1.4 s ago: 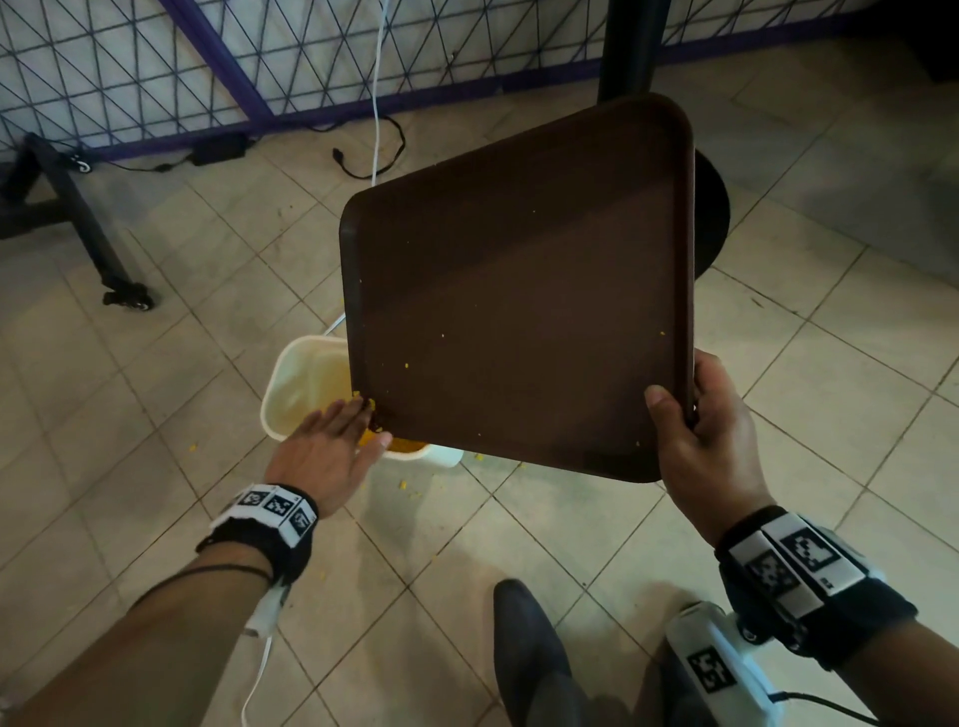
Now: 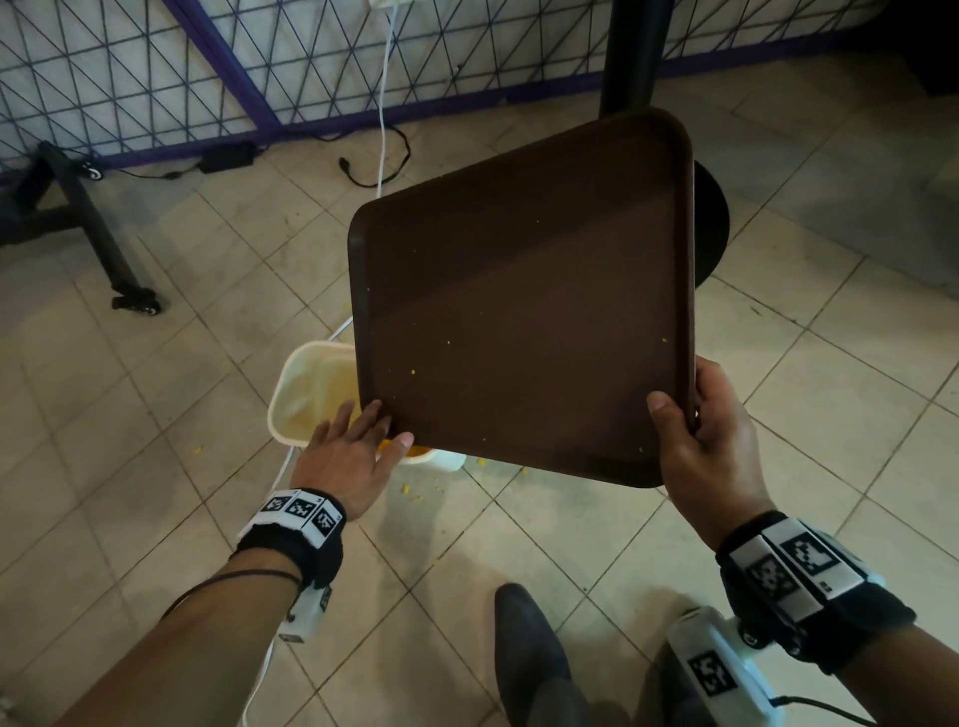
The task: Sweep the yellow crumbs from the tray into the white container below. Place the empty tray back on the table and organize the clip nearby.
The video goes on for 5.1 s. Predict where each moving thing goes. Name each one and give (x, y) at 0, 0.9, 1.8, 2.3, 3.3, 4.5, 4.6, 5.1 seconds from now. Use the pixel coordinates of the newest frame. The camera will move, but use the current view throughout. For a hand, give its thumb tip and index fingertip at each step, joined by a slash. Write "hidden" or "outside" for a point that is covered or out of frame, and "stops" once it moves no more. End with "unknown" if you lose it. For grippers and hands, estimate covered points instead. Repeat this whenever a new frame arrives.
brown plastic tray: (527, 307) (538, 312) (601, 362) hidden hidden outside outside outside
left hand: (404, 435)/(391, 416) (385, 433)/(373, 408) (323, 417)/(325, 411) outside unknown
right hand: (658, 394)/(658, 357) (665, 394)/(664, 360) (920, 404)/(865, 371) unknown

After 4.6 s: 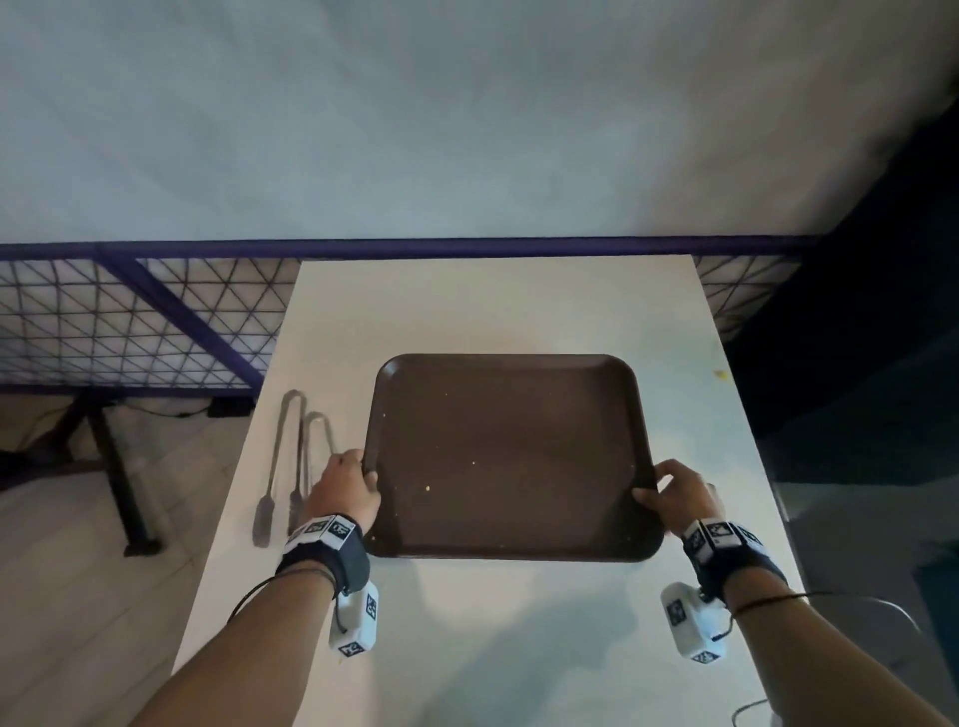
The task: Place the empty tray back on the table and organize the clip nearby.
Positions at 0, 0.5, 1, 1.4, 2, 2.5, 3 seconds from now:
metal tongs: (285, 465) (285, 465) (285, 465) (288, 463) (297, 445) (448, 437) (473, 440)
metal tongs: (316, 456) (316, 456) (316, 456) (323, 482) (371, 444) (521, 433) (532, 446)
left hand: (370, 474)/(366, 466) (372, 466)/(366, 460) (268, 489)/(260, 474) (269, 502)/(273, 482) (276, 489)/(281, 463) (431, 478)/(430, 448) (460, 480)/(455, 453)
right hand: (633, 492)/(647, 489) (625, 481)/(641, 468) (356, 478)/(369, 473) (328, 514)/(337, 499) (374, 482)/(373, 474) (547, 464)/(543, 453) (567, 475)/(562, 467)

